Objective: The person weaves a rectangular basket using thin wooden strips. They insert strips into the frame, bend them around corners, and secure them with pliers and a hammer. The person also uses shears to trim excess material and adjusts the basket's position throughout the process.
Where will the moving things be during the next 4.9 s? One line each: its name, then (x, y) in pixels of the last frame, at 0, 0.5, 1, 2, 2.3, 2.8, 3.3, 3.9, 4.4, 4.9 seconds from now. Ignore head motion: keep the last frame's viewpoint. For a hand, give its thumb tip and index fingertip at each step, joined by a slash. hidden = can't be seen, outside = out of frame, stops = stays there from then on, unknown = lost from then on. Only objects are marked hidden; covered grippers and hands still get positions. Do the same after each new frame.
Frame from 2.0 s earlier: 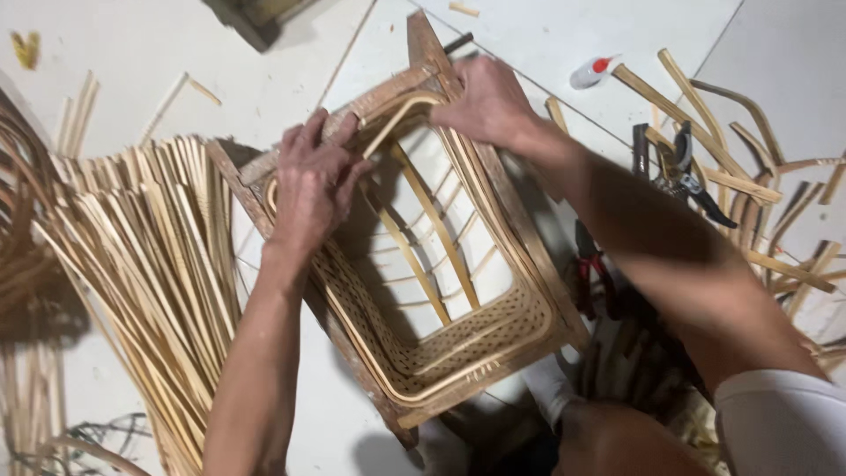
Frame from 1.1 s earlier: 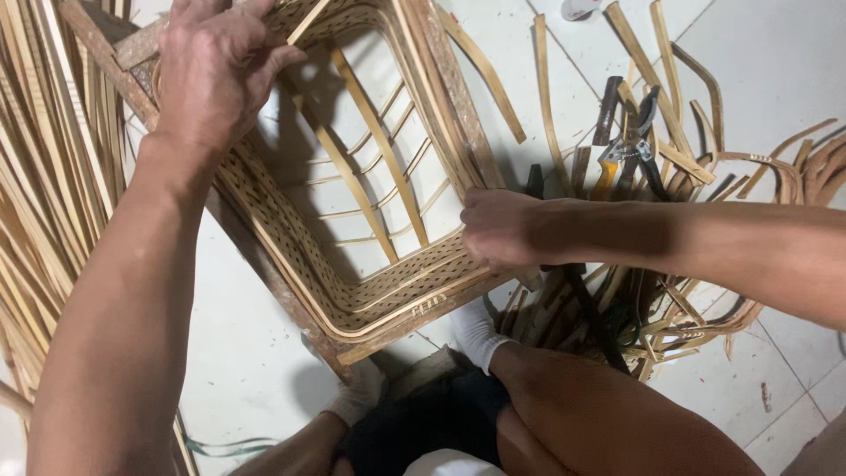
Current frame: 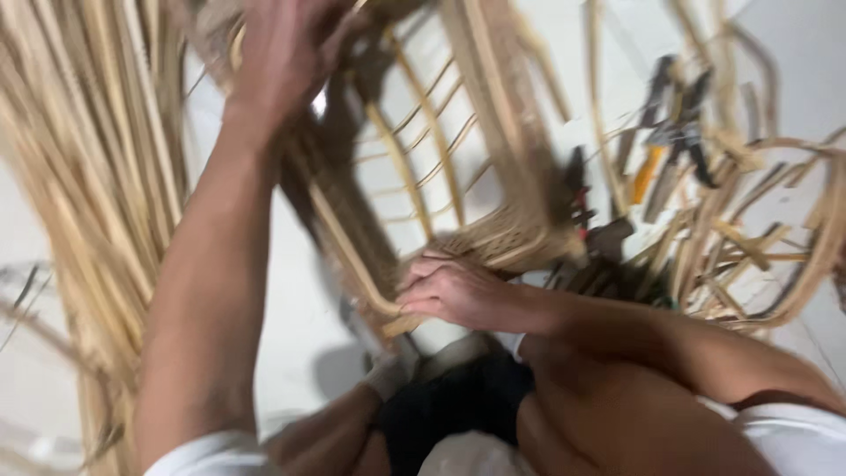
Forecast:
rectangular woven basket in wooden frame: (403, 119) (395, 135) (383, 143) (386, 139) (395, 139) (395, 138) (395, 136) (399, 147) (397, 143) (405, 153)
dark-handled hammer: (613, 258) (614, 273) (604, 309) (600, 197) (588, 203) (479, 265) (470, 282) outside (646, 160) (682, 229)
left hand: (353, 33)/(338, 28) (355, 42)/(345, 34) (350, 33)/(344, 34) (366, 28)/(362, 30) (374, 28)/(359, 45) unknown
right hand: (413, 309)/(401, 293) (595, 279)/(616, 261) (615, 319)/(602, 293) (581, 222)/(557, 185) (572, 220)/(550, 195) (480, 276)/(455, 246) (463, 307)/(443, 272) (537, 16)/outside (628, 167)/(635, 149) (634, 135)/(621, 133)

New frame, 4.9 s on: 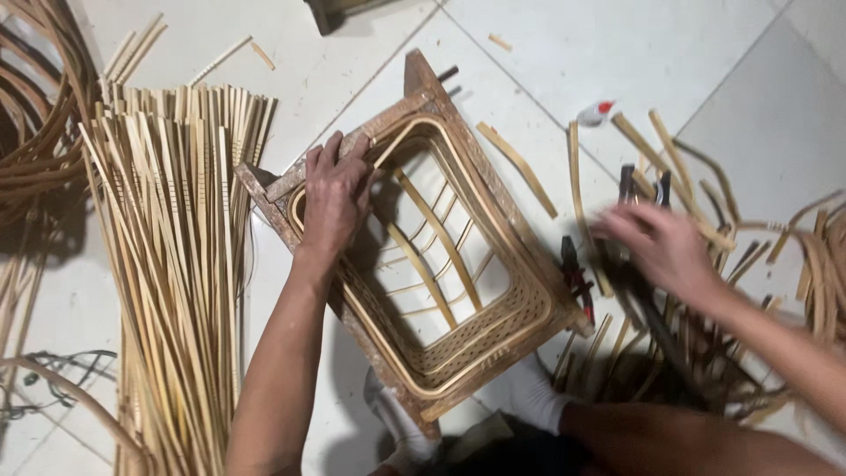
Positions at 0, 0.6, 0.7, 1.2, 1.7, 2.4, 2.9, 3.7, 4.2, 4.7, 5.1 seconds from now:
rectangular woven basket in wooden frame: (420, 251) (426, 252) (427, 249) (424, 248) (420, 254) (423, 256) (426, 268) (426, 266) (409, 258) (417, 248) (421, 253)
long curved wooden strip: (578, 198) (578, 198) (578, 198) (578, 198) (578, 198) (578, 198) (578, 198) (578, 198) (578, 198) (578, 198) (589, 173)
left hand: (379, 171)/(364, 186) (389, 174)/(379, 181) (391, 175)/(379, 183) (384, 175)/(374, 181) (380, 176)/(369, 180) (371, 172)/(364, 172) (361, 186)/(352, 155) (359, 175)/(356, 154) (356, 174)/(354, 157) (357, 158)/(357, 145) (355, 165)/(354, 151)
right hand: (614, 225)/(605, 222) (442, 115)/(435, 126) (444, 116)/(437, 126) (434, 157)/(421, 169) (333, 289)/(342, 283) (334, 284)/(333, 290) (475, 212)/(448, 202) (481, 210)/(452, 200) (590, 169)/(594, 164) (559, 161)/(584, 156) (580, 154)/(586, 141)

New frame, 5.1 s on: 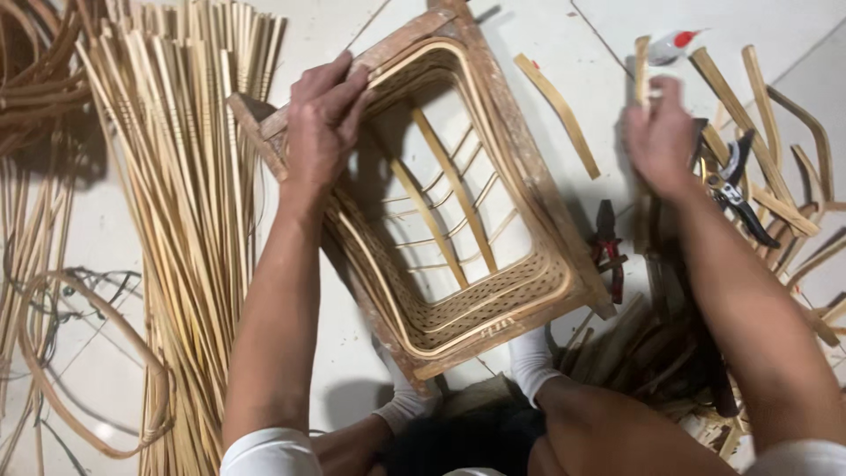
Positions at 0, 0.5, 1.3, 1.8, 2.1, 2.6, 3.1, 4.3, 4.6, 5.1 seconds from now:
rectangular woven basket in wooden frame: (434, 198) (429, 215) (446, 202) (446, 210) (452, 209) (461, 203) (448, 211) (410, 197) (413, 188) (417, 186)
long curved wooden strip: (642, 126) (637, 156) (628, 208) (628, 208) (628, 208) (628, 208) (628, 208) (658, 242) (512, 185) (511, 183)
left hand: (370, 92)/(370, 75) (375, 100)/(372, 80) (392, 103)/(384, 74) (401, 111)/(389, 79) (403, 108)/(392, 77) (403, 102)/(402, 78) (394, 107)/(391, 81) (353, 95)/(354, 79) (358, 89)/(357, 75) (357, 98)/(360, 79)
right hand: (636, 102)/(647, 88) (606, 152)/(612, 137) (359, 268)/(364, 203) (528, 170)/(484, 168) (535, 167)/(499, 153) (532, 173)/(497, 167) (352, 229)/(360, 229) (649, 73)/(638, 77) (473, 44)/(450, 52) (456, 77)/(446, 51)

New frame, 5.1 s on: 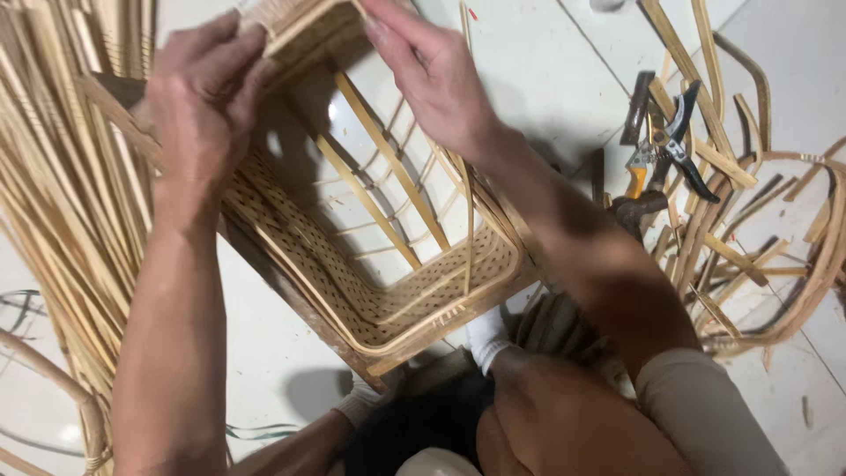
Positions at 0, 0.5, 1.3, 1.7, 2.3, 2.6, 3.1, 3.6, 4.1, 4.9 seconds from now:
rectangular woven basket in wooden frame: (357, 172) (372, 188) (386, 174) (374, 183) (392, 207) (388, 212) (408, 194) (410, 179) (408, 175) (367, 154)
dark-handled hammer: (637, 218) (637, 218) (657, 245) (661, 252) (563, 99) (330, 44) (314, 98) (386, 192) (245, 152) (534, 308)
long curved wooden strip: (463, 165) (435, 179) (433, 122) stops
left hand: (265, 69)/(264, 45) (277, 77)/(289, 30) (284, 99)/(222, 93) (272, 121)/(217, 130) (305, 100)/(251, 94) (301, 102)/(247, 99) (309, 116)/(253, 119) (287, 126)/(258, 102) (161, 7)/(244, 69) (455, 301)/(451, 293)
right hand: (382, 37)/(366, 1) (313, 90)/(295, 52) (683, 175)/(679, 161) (632, 248)/(656, 238) (561, 128)/(542, 91) (349, 57)/(326, 13) (347, 110)/(328, 74) (411, 218)/(373, 179) (272, 170)/(248, 124) (547, 325)/(523, 276)

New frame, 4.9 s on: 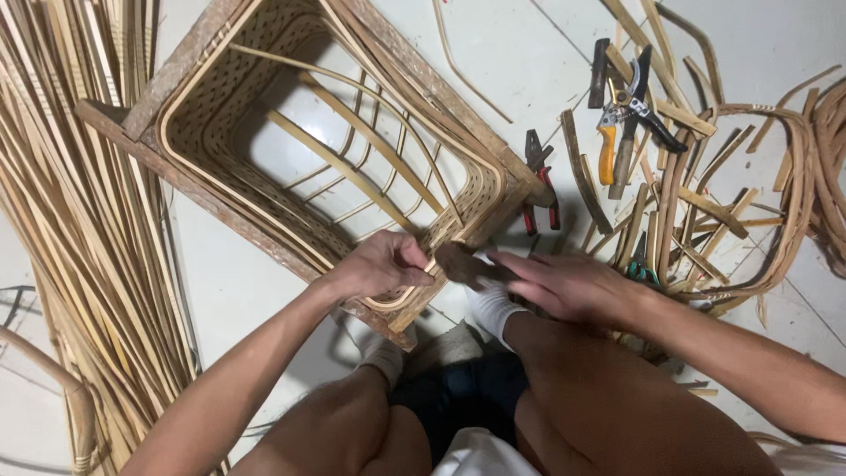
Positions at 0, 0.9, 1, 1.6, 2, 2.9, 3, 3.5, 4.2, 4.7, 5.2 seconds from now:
rectangular woven basket in wooden frame: (324, 145) (320, 136) (315, 149) (322, 146) (333, 146) (353, 150) (357, 153) (351, 145) (357, 144) (358, 122) (337, 129)
dark-handled hammer: (502, 275) (631, 225) (628, 221) (641, 236) stops
red-handled pliers: (538, 178) (538, 178) (538, 178) (541, 176) (702, 212) (516, 260) (517, 259) (518, 254) (623, 146) (562, 189) (442, 241)
left hand: (427, 280)/(422, 273) (476, 207)/(473, 187) (489, 191)/(481, 176) (485, 168)/(478, 173) (495, 162)/(486, 170) (530, 173)/(517, 190) (526, 170)/(514, 187) (513, 163)/(506, 178) (341, 244)/(287, 212) (321, 201)/(230, 174) (344, 264)/(329, 272)
right hand: (517, 290)/(489, 248) (615, 241)/(622, 217) (612, 236)/(630, 216) (526, 213)/(551, 182) (678, 231)/(675, 229) (496, 273)/(478, 259) (487, 275)/(476, 259) (489, 282)/(477, 266) (600, 196)/(602, 153) (552, 228)/(548, 193) (497, 215)/(451, 207)

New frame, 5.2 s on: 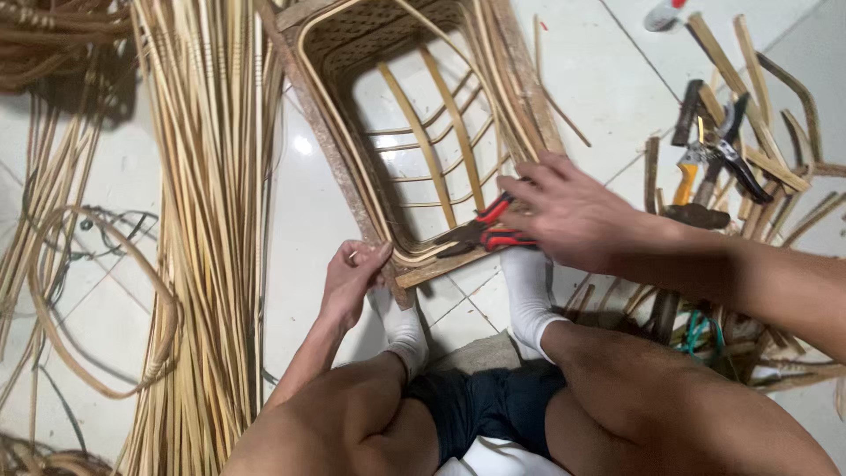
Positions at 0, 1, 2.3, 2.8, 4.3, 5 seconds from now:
rectangular woven basket in wooden frame: (416, 119) (421, 118) (431, 113) (428, 123) (441, 123) (417, 121)
red-handled pliers: (482, 234) (628, 143) (602, 161) (602, 161) (602, 161) (620, 176)
left hand: (385, 245)/(370, 251) (354, 152)/(278, 124) (366, 127)/(320, 107) (370, 132)/(310, 105) (378, 157)/(316, 136) (348, 46)/(273, 20)
right hand: (540, 224)/(498, 210) (611, 185)/(616, 168) (507, 86)/(548, 38) (510, 140)/(567, 81) (565, 248)/(587, 197) (623, 229)/(628, 215)

